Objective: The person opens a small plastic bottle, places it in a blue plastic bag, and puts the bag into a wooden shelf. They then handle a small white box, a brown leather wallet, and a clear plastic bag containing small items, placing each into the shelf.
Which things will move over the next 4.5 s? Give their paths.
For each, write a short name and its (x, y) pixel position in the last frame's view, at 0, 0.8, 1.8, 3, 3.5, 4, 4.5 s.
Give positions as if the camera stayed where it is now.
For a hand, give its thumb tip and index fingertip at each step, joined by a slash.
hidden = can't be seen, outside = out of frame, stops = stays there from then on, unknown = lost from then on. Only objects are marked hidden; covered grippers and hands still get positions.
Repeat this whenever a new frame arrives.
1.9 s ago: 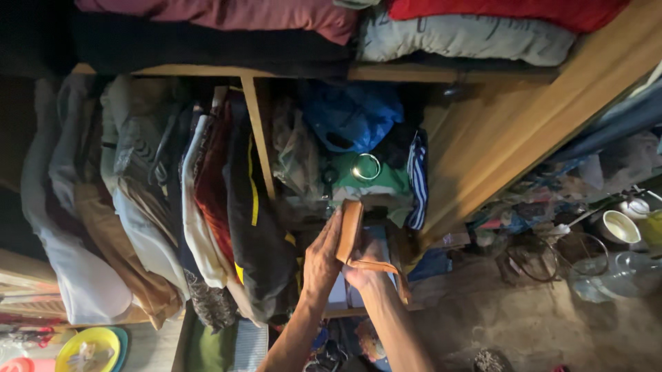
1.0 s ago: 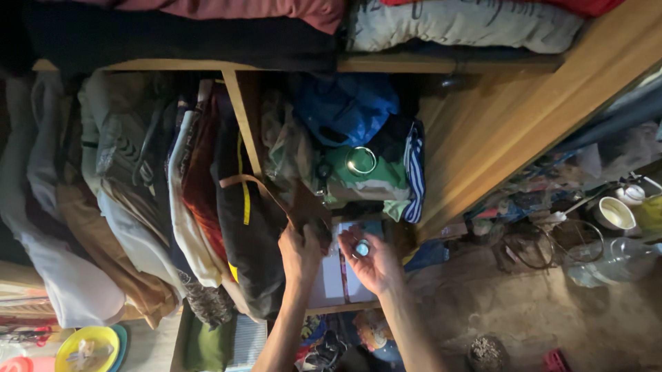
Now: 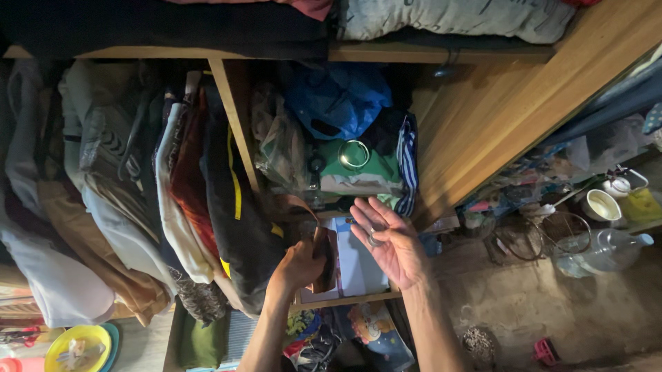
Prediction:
brown leather wallet with strap: (323, 258) (327, 258) (333, 261) (337, 247) (317, 227) (272, 205) (270, 204)
left hand: (321, 255)/(313, 247) (328, 251)/(324, 251) (329, 254)/(328, 253) (321, 224)/(323, 216) (304, 231)/(286, 211) (276, 230)/(270, 216) (281, 226)/(274, 209)
right hand: (376, 235)/(368, 200) (351, 241)/(347, 230) (344, 252)/(344, 240) (349, 253)/(355, 253) (330, 241)/(338, 250) (287, 200)/(280, 196) (293, 218)/(283, 196)

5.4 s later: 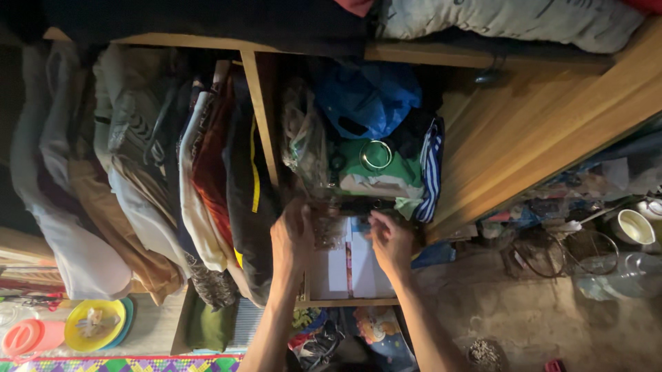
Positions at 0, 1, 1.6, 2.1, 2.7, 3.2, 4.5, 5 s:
clear zip bag with a few metal beads: hidden (360, 230) (374, 236) (372, 233) (370, 243) (370, 245) (389, 220) (367, 230)
left hand: (305, 209)/(303, 202) (352, 244)/(353, 242) (361, 235)/(361, 229) (358, 230)/(356, 228) (362, 239)/(362, 234) (351, 234)/(355, 231) (353, 227)/(358, 217) (333, 215)/(328, 198)
right hand: (375, 224)/(372, 213) (382, 244)/(389, 240) (391, 228)/(387, 223) (390, 227)/(388, 222) (378, 241)/(377, 237) (392, 237)/(388, 231) (432, 227)/(431, 224) (399, 245)/(400, 223)

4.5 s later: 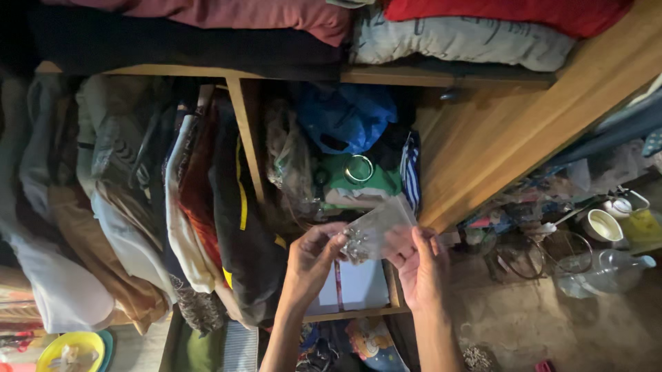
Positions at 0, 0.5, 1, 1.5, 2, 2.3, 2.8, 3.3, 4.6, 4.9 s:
clear zip bag with a few metal beads: (376, 230) (356, 240) (352, 245) (359, 249) (357, 251) (360, 258) (364, 257) (359, 255) (416, 165) (413, 173)
left hand: (343, 238)/(348, 229) (323, 229)/(317, 213) (320, 229)/(315, 218) (358, 248)/(356, 234) (346, 242)/(347, 243) (344, 247)/(346, 248) (352, 255)/(355, 248) (346, 252)/(346, 250) (332, 216)/(331, 210) (328, 226)/(327, 217)
right hand: (418, 234)/(417, 231) (389, 254)/(387, 233) (389, 248)/(382, 246) (371, 258)/(368, 250) (374, 250)/(372, 246) (378, 245)/(378, 241) (367, 251)/(367, 246) (371, 252)/(370, 248) (401, 187)/(407, 179) (397, 204)/(406, 202)

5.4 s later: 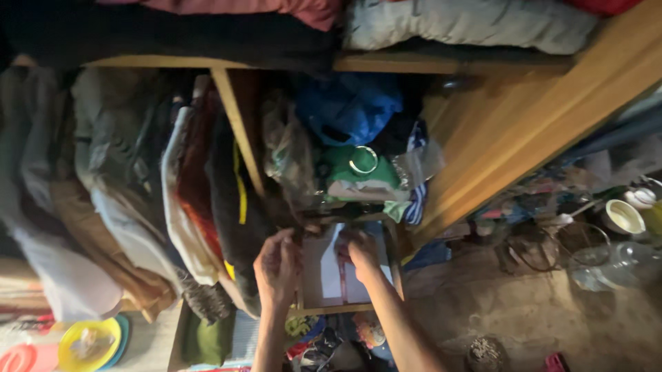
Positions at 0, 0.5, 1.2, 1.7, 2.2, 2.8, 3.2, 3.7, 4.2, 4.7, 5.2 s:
clear zip bag full of metal pieces: hidden (340, 235) (365, 245) (362, 256) (357, 253) (361, 245) (354, 234) (343, 234) (352, 232) (346, 247) (336, 265)
left hand: (289, 241)/(295, 233) (307, 257)/(305, 248) (353, 238)/(361, 231) (359, 252)/(362, 248) (356, 251)/(356, 247) (355, 250)/(353, 232) (344, 243)/(335, 216) (326, 219)/(323, 204) (342, 239)/(340, 232) (336, 244)/(348, 249) (332, 255)/(335, 258)
right hand: (347, 238)/(342, 232) (339, 242)/(339, 241) (376, 264)/(379, 240) (377, 247)/(375, 240) (374, 254)/(375, 244) (383, 234)/(381, 231) (393, 233)/(393, 225) (375, 246)/(369, 246) (367, 239)/(360, 239) (363, 250)/(357, 237) (347, 261)/(343, 250)

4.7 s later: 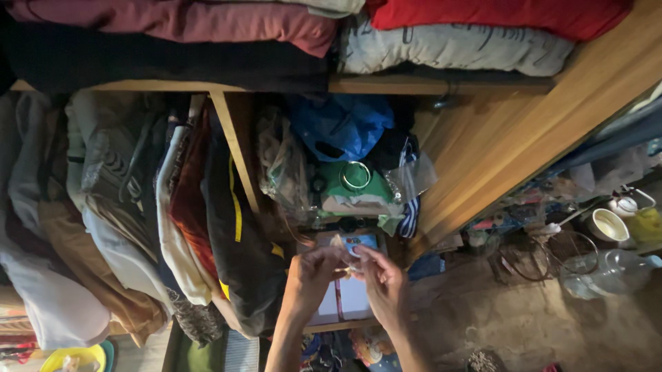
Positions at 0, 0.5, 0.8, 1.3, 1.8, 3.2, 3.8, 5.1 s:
clear zip bag full of metal pieces: (344, 258) (335, 277) (339, 279) (344, 281) (341, 279) (343, 260) (349, 250) (357, 242)
left hand: (335, 255)/(347, 259) (331, 266)/(334, 270) (338, 267)/(329, 263) (341, 270)/(335, 263) (341, 270)/(330, 259) (353, 259)/(344, 241) (342, 260)/(341, 239) (360, 254)/(343, 228)
right hand: (362, 260)/(355, 248) (345, 272)/(342, 261) (349, 266)/(338, 267) (352, 264)/(343, 266) (351, 266)/(348, 265) (359, 267)/(361, 256) (372, 255)/(372, 244) (383, 246)/(384, 241)

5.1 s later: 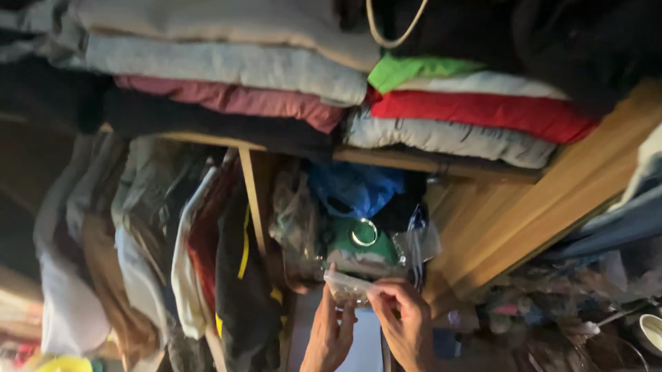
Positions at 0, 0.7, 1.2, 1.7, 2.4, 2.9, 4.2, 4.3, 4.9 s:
clear zip bag full of metal pieces: (349, 288) (348, 281) (338, 278) (331, 276) (334, 282) (333, 311) (337, 279) (334, 278) (331, 277)
left hand: (350, 301)/(339, 273) (333, 278)/(341, 270) (318, 277)/(329, 272) (315, 272)/(324, 268) (323, 279)/(316, 263) (328, 296)/(336, 304) (321, 297)/(325, 277) (319, 305)/(320, 261) (328, 276)/(338, 259)
right hand: (372, 297)/(374, 292) (374, 286)/(373, 273) (363, 279)/(360, 273) (347, 282)/(352, 269) (349, 293)/(348, 287) (340, 309)/(338, 305) (346, 302)/(341, 270) (345, 298)/(337, 266) (342, 280)/(350, 275)

